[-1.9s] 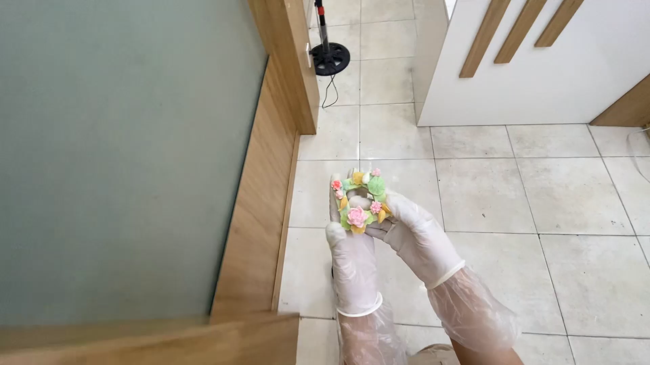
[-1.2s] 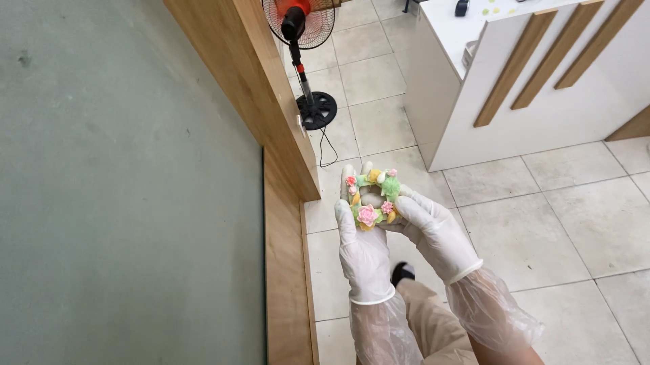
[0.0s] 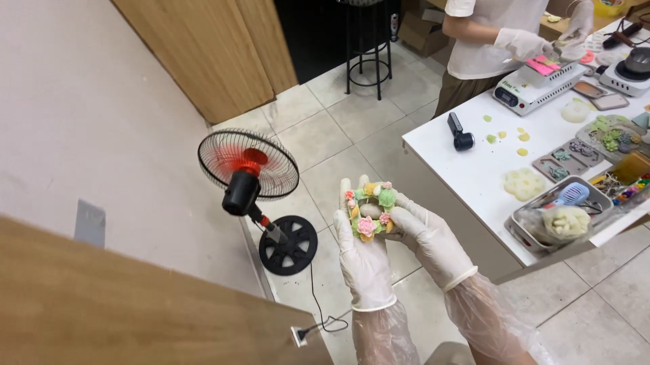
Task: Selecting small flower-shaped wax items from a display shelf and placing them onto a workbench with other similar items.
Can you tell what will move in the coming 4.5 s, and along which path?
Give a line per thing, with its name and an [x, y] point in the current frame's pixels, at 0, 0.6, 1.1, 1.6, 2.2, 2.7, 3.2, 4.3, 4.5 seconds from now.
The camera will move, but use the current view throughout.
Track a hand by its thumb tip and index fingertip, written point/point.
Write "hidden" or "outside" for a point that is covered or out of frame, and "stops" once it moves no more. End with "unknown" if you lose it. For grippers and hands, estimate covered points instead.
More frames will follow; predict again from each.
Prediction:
colorful floral wax wreath: [371, 210] [331, 67] outside outside outside outside outside outside outside
left hand: [335, 215]/[345, 182] [307, 61]/[317, 51] outside outside outside outside outside outside outside
right hand: [395, 208]/[377, 192] [347, 62]/[339, 65] outside outside outside outside outside outside outside

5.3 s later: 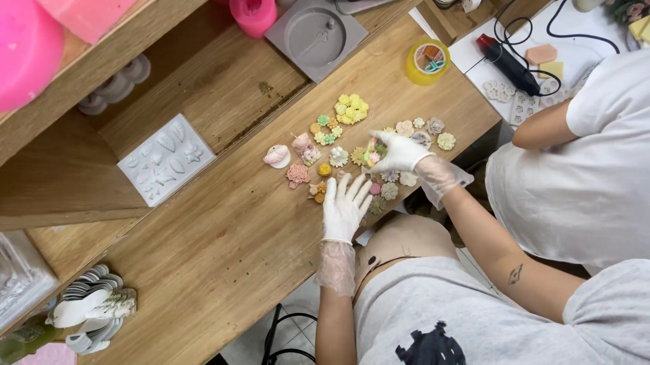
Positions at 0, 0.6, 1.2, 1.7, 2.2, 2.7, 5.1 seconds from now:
colorful floral wax wreath: [376, 152] [374, 90] [370, 91] [370, 91] [370, 91] hidden hidden
left hand: [328, 181]/[350, 172] [306, 221]/[322, 204] [316, 223]/[329, 202] [302, 284]/[306, 253] outside outside outside
right hand: [372, 173]/[371, 132] [376, 99]/[363, 76] [389, 84]/[378, 47] [360, 91]/[353, 80] [331, 134]/[323, 129] outside outside

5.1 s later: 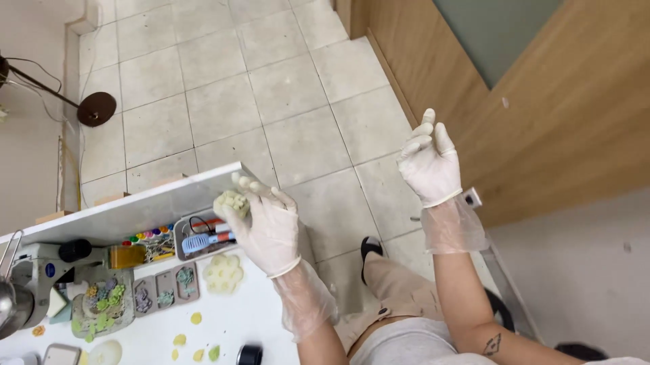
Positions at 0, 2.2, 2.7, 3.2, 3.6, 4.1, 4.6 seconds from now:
left hand: [220, 205]/[231, 177] outside outside outside outside outside outside
right hand: [440, 125]/[432, 114] outside outside outside outside outside outside

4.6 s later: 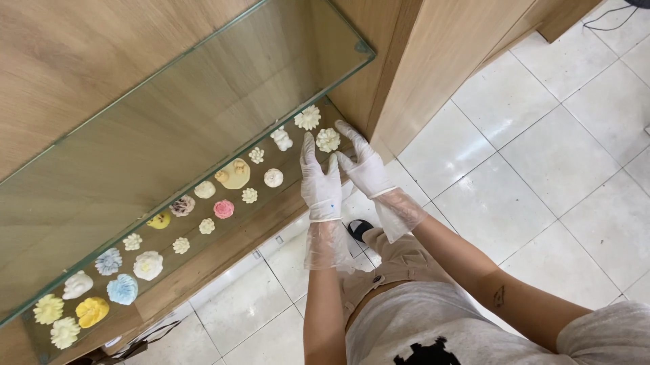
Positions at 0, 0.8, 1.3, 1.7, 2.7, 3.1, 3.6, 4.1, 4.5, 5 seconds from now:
cream wax flower: [327, 140] [342, 158] [407, 180] [490, 180] outside outside outside outside outside outside
left hand: [336, 155]/[309, 134] [344, 175]/[322, 150] [401, 196]/[395, 167] [479, 180]/[487, 163] outside outside outside outside outside outside
right hand: [336, 156]/[340, 123] [346, 177]/[347, 144] [404, 199]/[424, 164] [476, 194]/[510, 167] outside outside outside outside outside outside

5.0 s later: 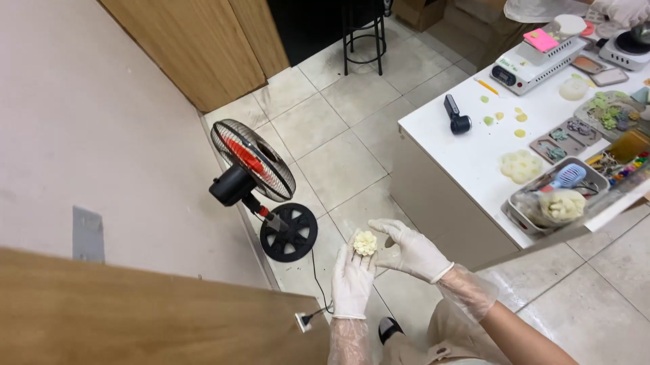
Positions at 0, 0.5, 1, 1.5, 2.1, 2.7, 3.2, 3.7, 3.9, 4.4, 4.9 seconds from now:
cream wax flower: [365, 242] [344, 170] [360, 65] outside outside outside outside outside outside outside outside
left hand: [341, 248]/[358, 231] [328, 180]/[342, 176] [346, 71]/[359, 73] outside/[367, 6] outside outside outside outside outside outside outside
right hand: [375, 264]/[370, 224] [345, 170]/[339, 158] [360, 70]/[358, 56] [355, 4]/outside outside outside outside outside outside outside outside

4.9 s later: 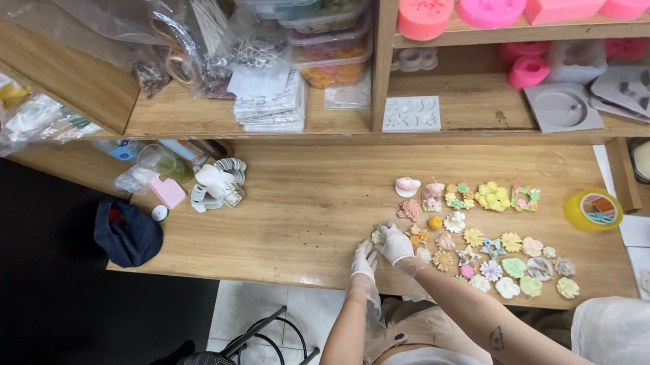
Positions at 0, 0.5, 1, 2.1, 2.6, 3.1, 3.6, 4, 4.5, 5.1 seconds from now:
left hand: [360, 241]/[366, 239] [331, 251]/[339, 242] [290, 309]/[288, 292] outside outside unknown
right hand: [376, 245]/[375, 225] [375, 233]/[388, 210] [412, 218]/[407, 218] outside outside unknown

